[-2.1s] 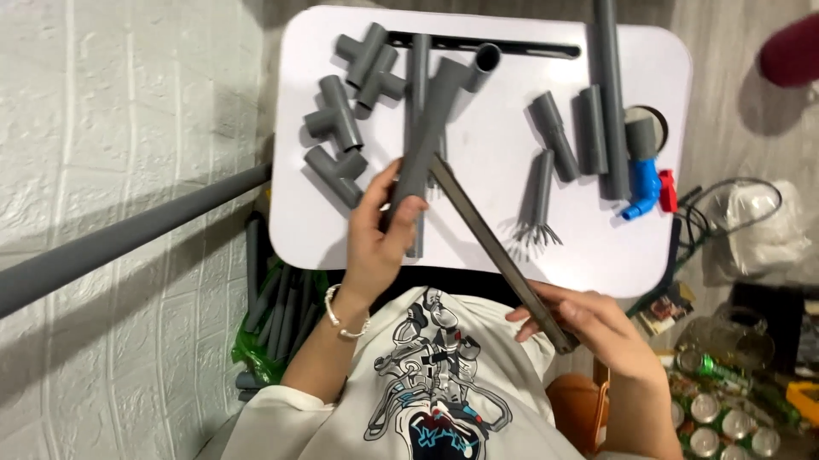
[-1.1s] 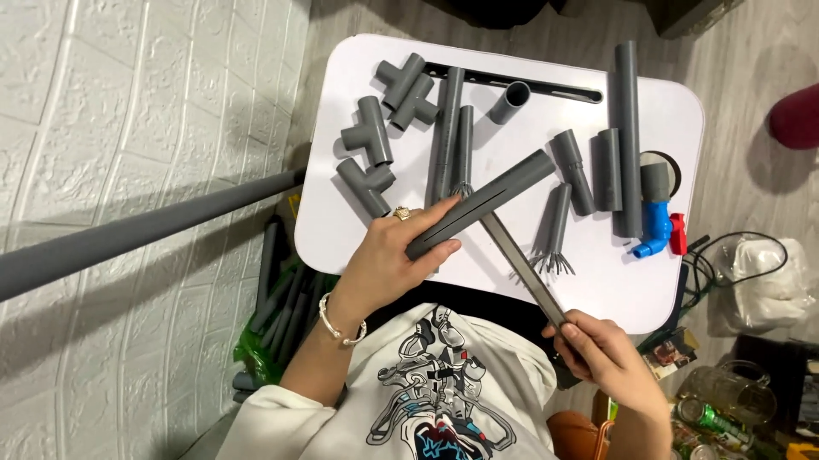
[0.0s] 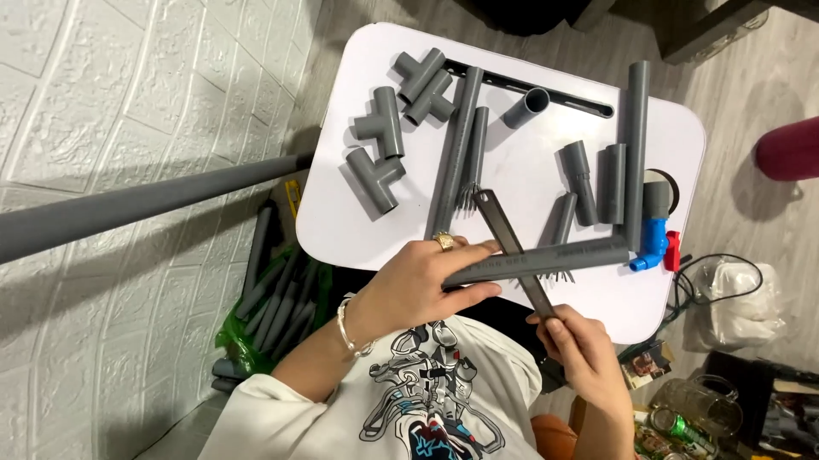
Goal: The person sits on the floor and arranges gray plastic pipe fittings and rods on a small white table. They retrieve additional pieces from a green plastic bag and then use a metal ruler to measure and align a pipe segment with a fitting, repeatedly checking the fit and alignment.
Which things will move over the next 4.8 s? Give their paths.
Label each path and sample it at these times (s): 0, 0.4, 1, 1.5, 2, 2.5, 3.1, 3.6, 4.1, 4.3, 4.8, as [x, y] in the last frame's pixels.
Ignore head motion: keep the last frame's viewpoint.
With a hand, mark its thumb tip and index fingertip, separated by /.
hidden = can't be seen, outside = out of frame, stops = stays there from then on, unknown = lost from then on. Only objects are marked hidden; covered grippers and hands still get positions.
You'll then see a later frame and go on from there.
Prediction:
gray PVC pipe with lengthwise slits: [532, 262] [512, 215] [542, 243] [534, 228] [533, 229] [544, 248] [515, 215] [530, 221] [519, 182] [544, 206] [522, 188]
flat metal saw blade (ruler-like): [521, 266] [524, 274] [521, 236] [516, 234] [522, 238] [514, 210] [509, 226] [509, 208] [516, 202] [522, 197] [520, 209]
left hand: [493, 294]/[496, 258] [466, 259]/[454, 238] [491, 267]/[481, 254] [490, 260]/[478, 250] [492, 259]/[479, 251] [498, 271]/[486, 256] [483, 253]/[470, 240] [493, 249]/[479, 235] [492, 220]/[472, 221] [505, 231]/[488, 234] [492, 228]/[477, 228]
right hand: [548, 323]/[528, 326] [548, 329]/[529, 331] [553, 298]/[535, 321] [559, 292]/[547, 319] [565, 291]/[556, 323] [550, 276]/[536, 307] [554, 282]/[545, 315] [542, 270]/[530, 297] [552, 262]/[541, 290] [556, 260]/[546, 291] [564, 266]/[560, 301]

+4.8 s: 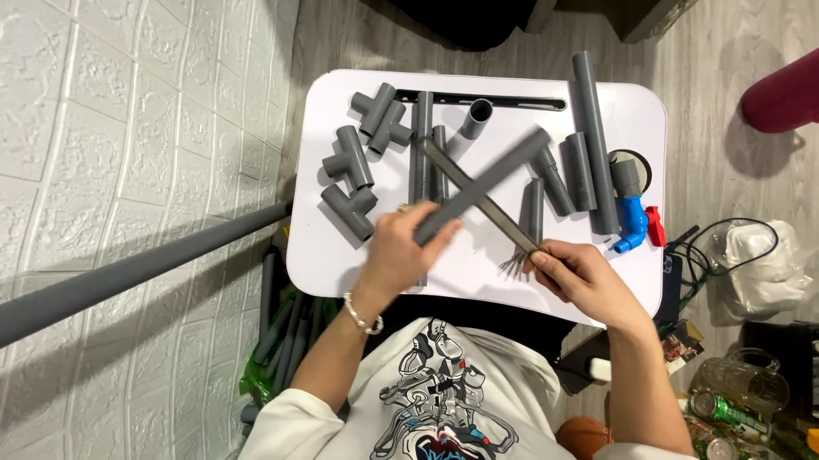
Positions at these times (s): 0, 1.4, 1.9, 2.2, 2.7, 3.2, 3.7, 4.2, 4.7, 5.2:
gray PVC pipe with lengthwise slits: [480, 187] [487, 216] [466, 199] [482, 203] [434, 180] [433, 183] [491, 214] [492, 218] [444, 175] [438, 161]
flat metal saw blade (ruler-like): [486, 206] [487, 217] [492, 221] [478, 204] [482, 224] [482, 228] [472, 209] [469, 206] [485, 216] [474, 203]
left hand: [460, 227]/[446, 231] [454, 243]/[442, 234] [443, 234]/[434, 224] [450, 230]/[440, 222] [421, 218]/[412, 217] [422, 224]/[411, 223] [458, 246]/[446, 237] [457, 244]/[441, 234] [434, 217]/[419, 219] [428, 203]/[416, 216]

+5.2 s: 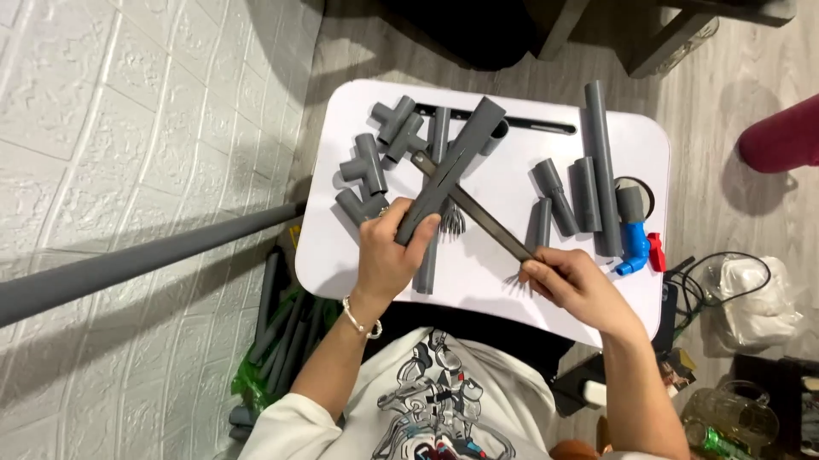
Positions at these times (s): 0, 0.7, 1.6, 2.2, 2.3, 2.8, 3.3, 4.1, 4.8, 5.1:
gray PVC pipe with lengthwise slits: [449, 171] [480, 210] [519, 272] [520, 258] [511, 258] [492, 254] [464, 235] [509, 247] [500, 236] [487, 250]
flat metal saw blade (ruler-like): [480, 215] [502, 204] [561, 279] [517, 254] [504, 253] [481, 236] [478, 234] [488, 222] [487, 223] [485, 240]
left hand: [437, 211]/[425, 223] [454, 242]/[434, 245] [457, 297]/[453, 260] [465, 296]/[465, 258] [461, 292]/[459, 260] [446, 281]/[448, 260] [434, 264]/[436, 249] [469, 269]/[465, 253] [460, 269]/[454, 248] [447, 269]/[444, 250]
right hand: [529, 263]/[538, 297] [544, 254]/[540, 286] [564, 298]/[537, 300] [536, 303]/[527, 315] [532, 301]/[524, 314] [520, 288]/[516, 314] [520, 281]/[524, 310] [535, 266]/[538, 304] [533, 272]/[538, 306] [535, 278]/[542, 312]

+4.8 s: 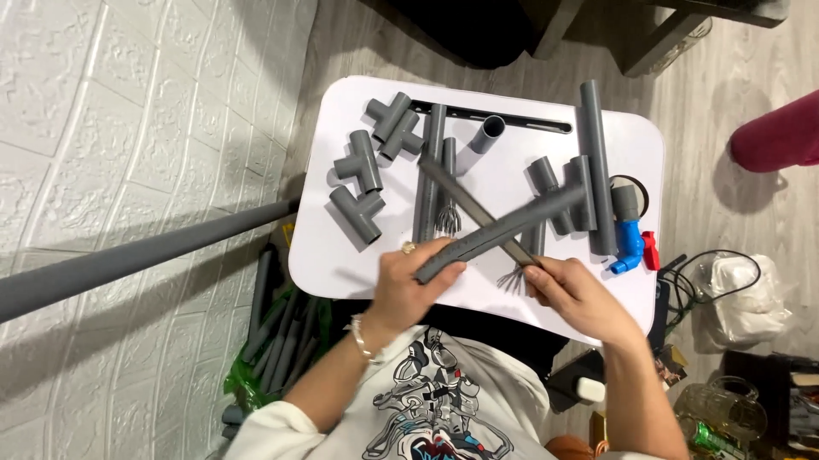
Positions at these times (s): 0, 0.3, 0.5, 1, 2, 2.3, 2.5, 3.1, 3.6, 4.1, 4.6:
gray PVC pipe with lengthwise slits: [499, 233] [486, 246] [493, 243] [457, 228] [479, 231] [483, 232] [466, 218] [493, 228] [466, 224] [442, 214] [448, 223]
flat metal saw blade (ruler-like): [485, 220] [483, 236] [478, 224] [482, 242] [479, 231] [480, 228] [485, 233] [486, 224] [480, 233] [479, 239] [472, 236]
left hand: [459, 266]/[453, 245] [446, 266]/[443, 247] [453, 268]/[448, 247] [427, 259]/[424, 241] [443, 259]/[437, 245] [445, 257]/[440, 243] [436, 247]/[434, 236] [452, 252]/[450, 240] [432, 248]/[430, 238] [415, 240]/[415, 232] [419, 248]/[417, 240]
right hand: [531, 268]/[536, 303] [533, 275]/[540, 309] [522, 273]/[531, 305] [528, 280]/[537, 313] [516, 276]/[523, 310] [519, 273]/[525, 306] [524, 273]/[531, 306] [525, 271]/[530, 306] [523, 274]/[530, 308] [523, 276]/[533, 309] [516, 277]/[523, 310]

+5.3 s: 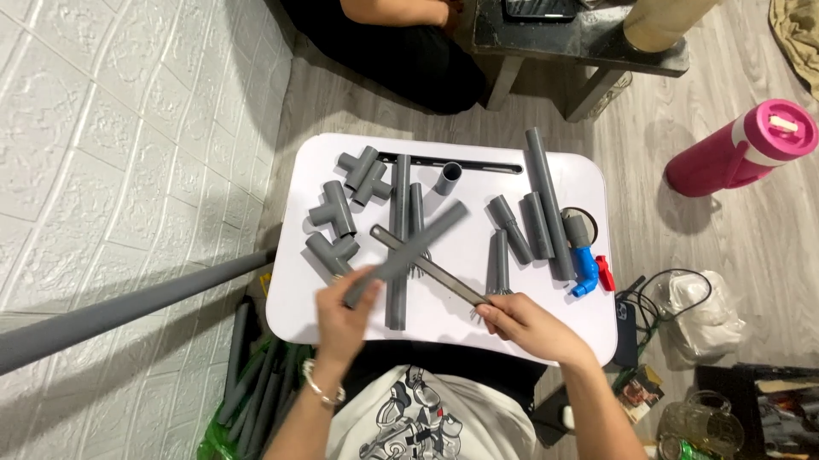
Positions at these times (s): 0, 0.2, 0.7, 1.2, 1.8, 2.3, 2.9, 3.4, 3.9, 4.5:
gray PVC pipe with lengthwise slits: [406, 254] [427, 268] [395, 249] [409, 255] [433, 269] [443, 274] [432, 267] [441, 276] [427, 261] [429, 255]
left hand: [382, 282]/[380, 272] [397, 291]/[394, 279] [377, 281]/[376, 272] [389, 287]/[387, 277] [403, 292]/[400, 280] [415, 300]/[413, 288] [407, 294]/[405, 283] [408, 297]/[404, 284] [404, 289]/[403, 280] [404, 287]/[401, 275]

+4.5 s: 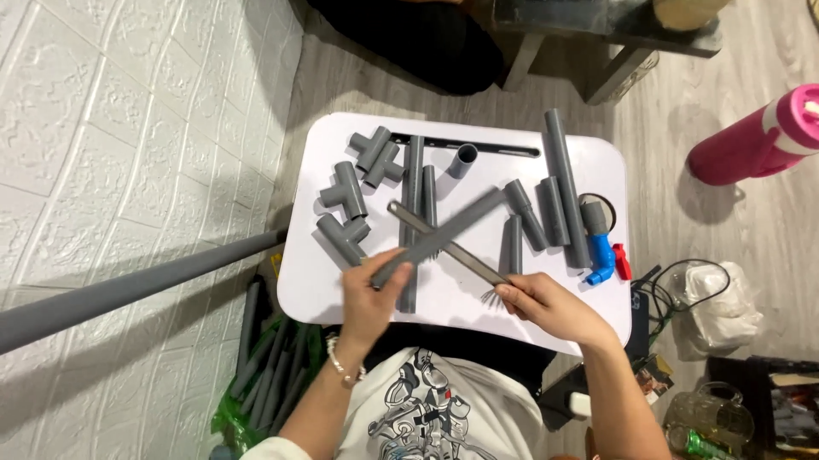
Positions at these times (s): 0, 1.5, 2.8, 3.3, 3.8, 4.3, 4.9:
gray PVC pipe with lengthwise slits: [438, 238] [492, 269] [440, 329] [478, 296] [486, 279] [456, 285] [462, 286]
flat metal saw blade (ruler-like): [454, 250] [471, 254] [418, 345] [482, 273] [477, 258] [455, 277] [445, 266]
left hand: [412, 269]/[409, 257] [452, 300]/[446, 277] [389, 265]/[403, 284] [407, 268]/[411, 283] [421, 268]/[420, 276] [392, 258]/[395, 288] [400, 263]/[411, 290]
right hand: [500, 288]/[514, 318] [511, 294]/[520, 326] [475, 337]/[468, 326] [491, 317]/[480, 329] [492, 313]/[487, 333] [489, 321]/[487, 344] [482, 315]/[488, 342]

